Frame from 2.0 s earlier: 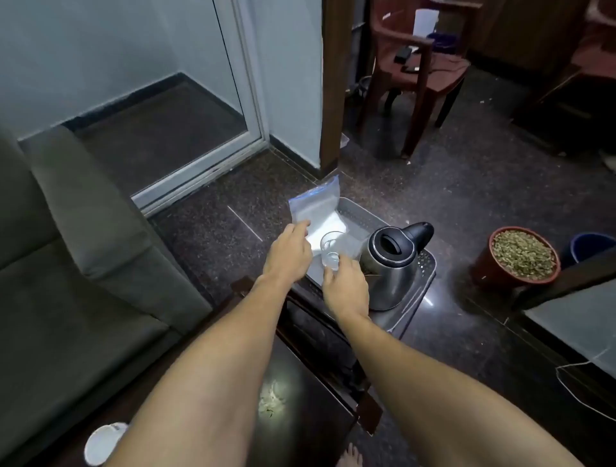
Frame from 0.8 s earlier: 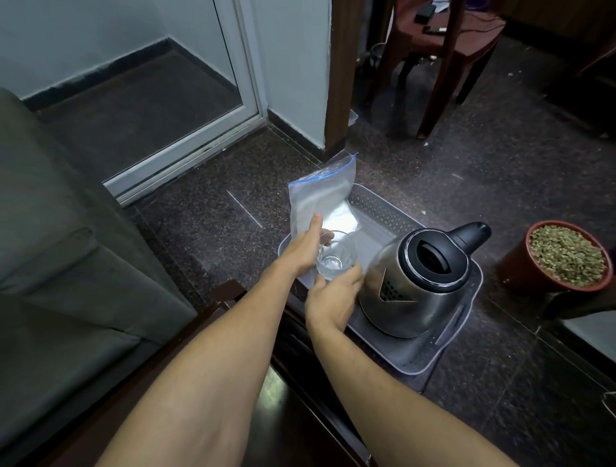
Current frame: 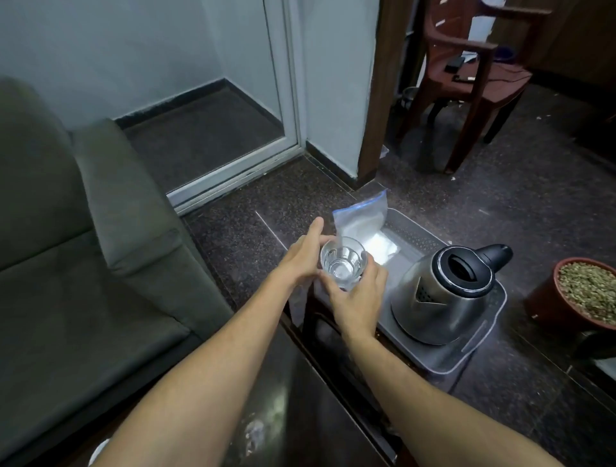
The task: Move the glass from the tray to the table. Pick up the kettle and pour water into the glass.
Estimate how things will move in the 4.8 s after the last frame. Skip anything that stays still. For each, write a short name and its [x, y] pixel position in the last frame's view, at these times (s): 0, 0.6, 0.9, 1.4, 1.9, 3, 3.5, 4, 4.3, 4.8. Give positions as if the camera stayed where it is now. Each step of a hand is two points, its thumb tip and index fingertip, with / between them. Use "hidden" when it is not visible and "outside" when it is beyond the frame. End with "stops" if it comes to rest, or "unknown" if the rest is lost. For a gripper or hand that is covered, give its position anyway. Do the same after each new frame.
clear drinking glass: [343, 262] [119, 418] outside outside outside outside stops
left hand: [320, 216]/[344, 244] [78, 446]/[118, 389] outside outside outside [189, 438]/[207, 387] [414, 320]/[414, 301] [419, 308]/[405, 293] [423, 304]/[399, 294] [393, 281]/[381, 274]
right hand: [318, 272]/[361, 251] outside/[123, 396] outside outside outside [278, 436]/[278, 424] [487, 288]/[470, 290] [510, 257]/[505, 244] [494, 254]/[489, 248] [485, 269]/[494, 302]

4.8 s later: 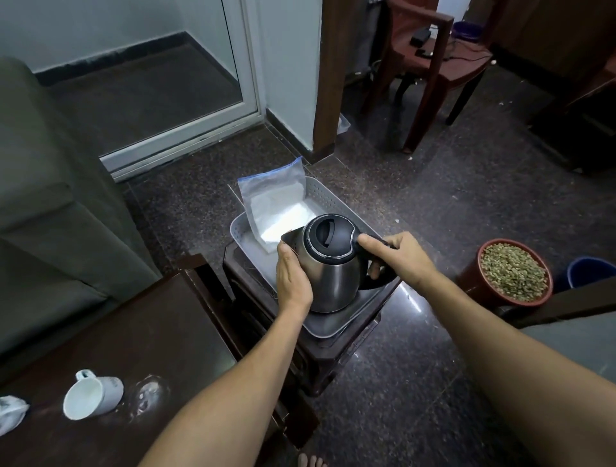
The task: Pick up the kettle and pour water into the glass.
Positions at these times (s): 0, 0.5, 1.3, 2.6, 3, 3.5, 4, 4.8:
steel electric kettle: [330, 262] [327, 253] [18, 372] outside outside outside outside outside
left hand: [282, 247]/[281, 242] [278, 227]/[282, 221] outside outside outside outside outside outside
right hand: [359, 236]/[373, 270] [358, 231]/[381, 259] outside/[48, 397] outside outside outside outside outside

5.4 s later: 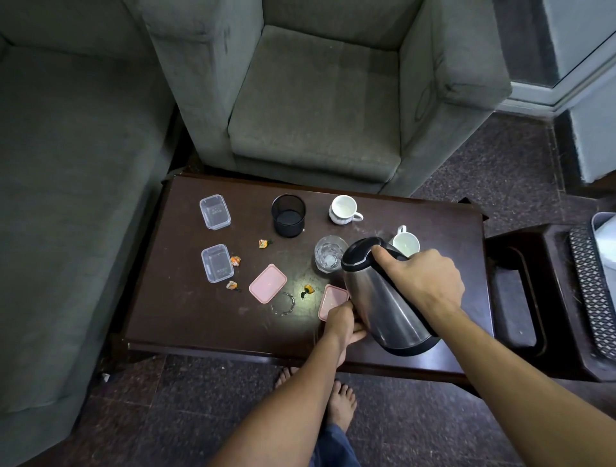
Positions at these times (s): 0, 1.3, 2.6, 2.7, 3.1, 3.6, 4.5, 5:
steel electric kettle: [386, 296] [389, 296] [390, 293] [390, 294] [390, 294] [391, 295] [389, 294] [445, 283]
left hand: [355, 304]/[369, 303] [356, 307]/[372, 305] [358, 305]/[373, 304] [359, 304]/[373, 304] [357, 305]/[373, 305] [357, 307]/[371, 306] [353, 302]/[365, 304] [394, 263]/[406, 246]
right hand: [376, 245]/[404, 279] [378, 245]/[408, 277] [380, 242]/[410, 274] [380, 242]/[410, 274] [380, 242]/[409, 275] [381, 243]/[412, 275] [395, 252]/[420, 290] [493, 277]/[510, 320]

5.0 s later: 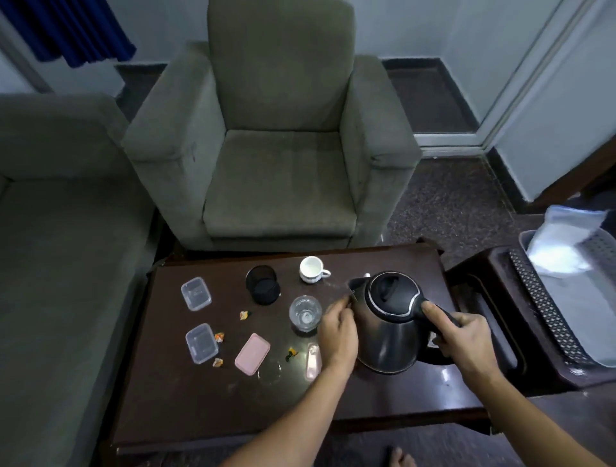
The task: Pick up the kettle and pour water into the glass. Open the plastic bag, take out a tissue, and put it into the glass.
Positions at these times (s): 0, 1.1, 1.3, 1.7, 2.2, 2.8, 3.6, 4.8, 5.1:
steel electric kettle: [389, 322] outside outside outside outside [608, 317] stops
clear zip bag with blue seal: [565, 241] [565, 241] [565, 241] [565, 241] [565, 241] [565, 241] [565, 241] [560, 231] [600, 179]
white tissue: [560, 252] [560, 252] [560, 252] [560, 252] [560, 252] [560, 252] [560, 252] [561, 237] [601, 186]
left hand: [347, 312]/[356, 295] outside outside outside [615, 317]/outside [612, 297]/[608, 283] [584, 225]/[575, 218] [588, 193]/[593, 193] outside
right hand: [420, 309]/[445, 343] outside outside outside outside outside [609, 227]/[599, 222] [603, 193]/[593, 188] outside

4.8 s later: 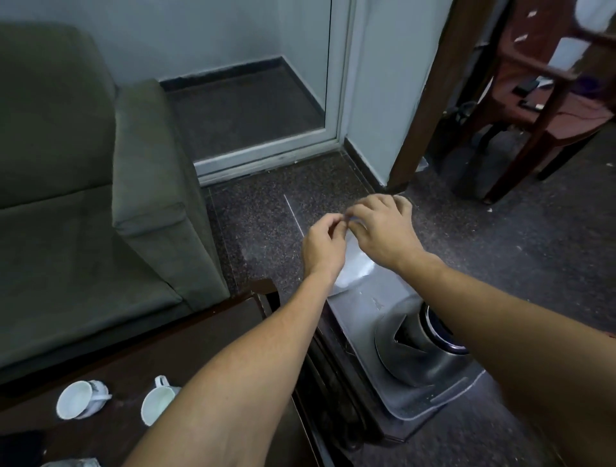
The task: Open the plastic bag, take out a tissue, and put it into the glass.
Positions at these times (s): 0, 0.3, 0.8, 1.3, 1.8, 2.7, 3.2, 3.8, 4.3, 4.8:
clear zip bag with blue seal: [352, 258] [318, 221] hidden hidden hidden hidden hidden hidden hidden hidden
white tissue: [353, 266] [316, 232] hidden hidden hidden hidden hidden hidden hidden hidden
left hand: [343, 223]/[349, 220] [288, 159]/[296, 166] unknown
right hand: [354, 221]/[348, 213] [304, 154]/[306, 163] unknown

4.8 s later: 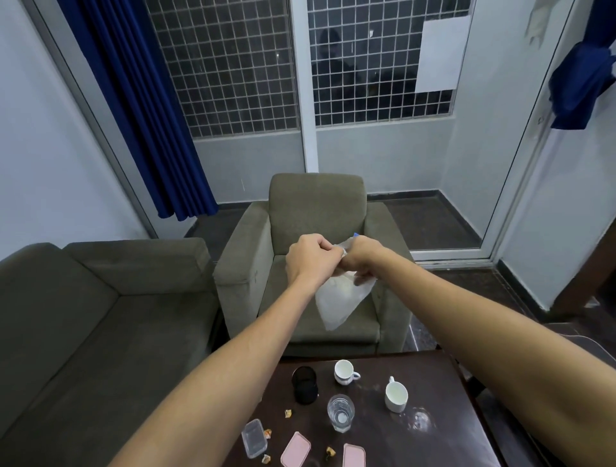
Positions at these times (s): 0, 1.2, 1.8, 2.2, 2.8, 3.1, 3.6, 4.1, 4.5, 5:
clear zip bag with blue seal: [342, 289] [309, 252] [300, 251] [312, 258] [332, 278] [344, 284] [379, 297] [419, 392] [427, 455] [423, 421]
white tissue: [340, 297] [300, 253] [294, 251] [305, 259] [326, 278] [342, 285] [442, 275] [431, 317] [427, 375] [418, 374]
left hand: [334, 253]/[335, 257] [294, 254]/[305, 242] [267, 224]/[299, 226] [290, 258]/[311, 251] [297, 251]/[320, 263] [306, 260]/[327, 266] [336, 284]/[349, 287] [388, 371]/[398, 382] [399, 427]/[411, 440] [395, 401]/[365, 374]
right hand: [334, 271]/[347, 267] [304, 233]/[312, 242] [319, 241]/[324, 245] [324, 247]/[327, 255] [331, 267]/[348, 269] [351, 272]/[349, 264] [444, 259]/[439, 254] [435, 306]/[431, 299] [429, 365]/[423, 358] [415, 362]/[403, 359]

